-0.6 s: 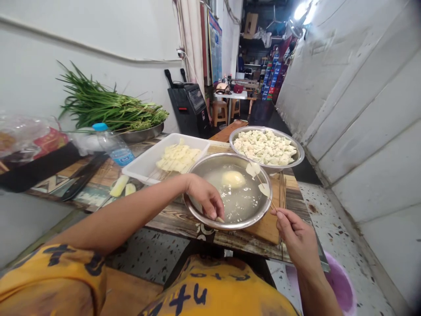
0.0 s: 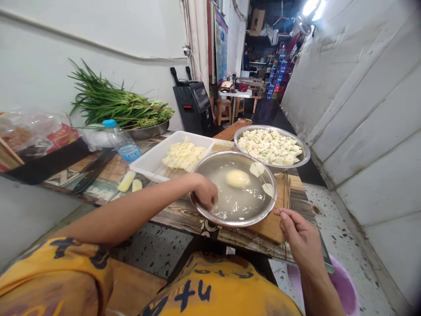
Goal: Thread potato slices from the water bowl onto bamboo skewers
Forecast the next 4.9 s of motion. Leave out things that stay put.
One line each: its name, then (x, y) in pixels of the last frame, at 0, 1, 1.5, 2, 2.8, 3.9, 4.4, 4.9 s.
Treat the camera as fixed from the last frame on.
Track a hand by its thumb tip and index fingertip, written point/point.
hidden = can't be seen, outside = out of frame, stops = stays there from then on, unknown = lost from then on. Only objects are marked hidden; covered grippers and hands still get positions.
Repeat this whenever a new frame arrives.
thin potato slice: hidden hidden hidden hidden (220, 208) (241, 160) stops
left hand: (211, 213)/(208, 211) (231, 221)/(230, 218) (224, 203)/(234, 199) (235, 193)/(233, 180) (227, 211)/(230, 214) (239, 160)/(237, 163) (240, 160)/(239, 164) (241, 162)/(240, 166)

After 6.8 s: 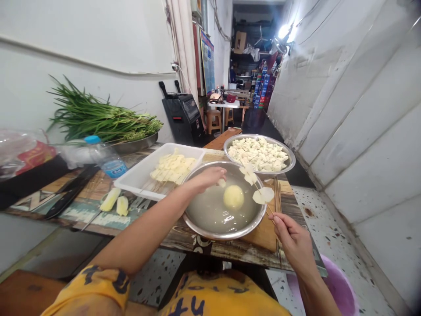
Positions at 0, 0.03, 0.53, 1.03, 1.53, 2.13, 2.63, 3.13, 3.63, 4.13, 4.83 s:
whole peeled potato: (234, 197) (234, 197) (234, 197) (241, 209) (238, 205) (244, 208) (234, 189) (221, 187) stops
small potato slice: hidden hidden hidden hidden hidden hidden hidden hidden (202, 223) (223, 192) (220, 176)
left hand: (227, 172)/(229, 172) (226, 172)/(228, 172) (220, 193)/(228, 181) (221, 221)/(232, 205) (218, 230)/(223, 227) (238, 224)/(253, 201) (229, 199)/(240, 188) (231, 225)/(235, 226) (208, 229)/(208, 229) (223, 192)/(225, 188) (226, 183)/(222, 183)

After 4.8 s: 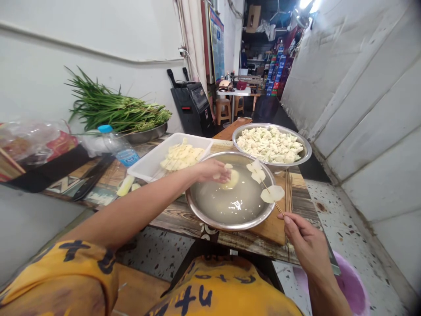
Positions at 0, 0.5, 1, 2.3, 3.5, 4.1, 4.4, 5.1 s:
bamboo skewer with potato slices: (269, 192) (268, 193) (268, 193) (254, 195) stops
thin potato slice: (254, 168) (252, 167) (252, 168) (240, 176) (243, 176) stops
left hand: (234, 174)/(230, 174) (219, 211)/(228, 205) (232, 182)/(230, 180) (230, 166)/(231, 165) stops
right hand: (285, 219)/(279, 218) (283, 216)/(276, 216) (285, 220)/(278, 220) (276, 218)/(268, 224) (277, 222)/(269, 219) (281, 225)/(275, 218) (280, 221)/(273, 219) (278, 220)/(273, 224)

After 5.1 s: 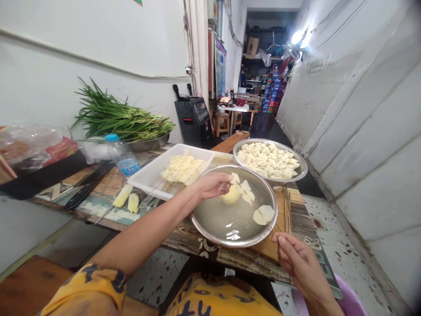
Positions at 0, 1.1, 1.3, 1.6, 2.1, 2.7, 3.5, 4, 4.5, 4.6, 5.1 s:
bamboo skewer with potato slices: (258, 209) (261, 201) (262, 203) (260, 202) (261, 200) (262, 206) (260, 204) (255, 208) stops
thin potato slice: (245, 187) (257, 191) (259, 191) (255, 186) (257, 187) (256, 192) (255, 191) (249, 196) stops
small potato slice: (235, 178) (249, 172) (248, 173) (249, 173) (248, 173) (251, 176) (251, 180) (242, 186) (246, 184) stops
small potato slice: hidden hidden hidden hidden hidden hidden (239, 162) (232, 167) (236, 166) (237, 165) (239, 165)
left hand: (233, 178)/(231, 178) (258, 190)/(252, 196) (259, 190)/(255, 194) (256, 185)/(249, 191) (252, 182)/(250, 187) (250, 174)/(246, 183) (245, 175)/(246, 183) (233, 165)/(240, 169) (235, 167)/(238, 169) (237, 167)/(240, 170) (238, 167)/(242, 170)
right hand: (278, 236)/(273, 241) (274, 232)/(267, 234) (276, 230)/(270, 237) (272, 236)/(266, 229) (276, 228)/(268, 234) (275, 236)/(269, 240) (275, 234)/(268, 238) (272, 238)/(263, 241) (275, 237)/(270, 246) (275, 238)/(272, 246) (270, 238)/(265, 244)

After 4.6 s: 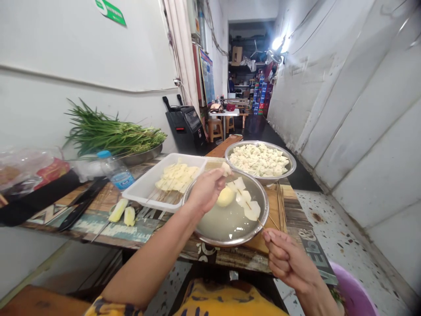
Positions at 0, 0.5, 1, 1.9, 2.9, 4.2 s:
small potato slice: (226, 168) (228, 167) (226, 169) (232, 173) (230, 180) (229, 176)
left hand: (226, 170)/(229, 172) (227, 169)/(231, 172) (226, 170)/(231, 173) (232, 175)/(229, 181) (230, 181)/(222, 185) (236, 184)/(234, 190)
right hand: (268, 233)/(266, 241) (263, 233)/(260, 240) (262, 232)/(260, 240) (267, 226)/(264, 233) (270, 236)/(266, 234) (266, 230)/(262, 235)

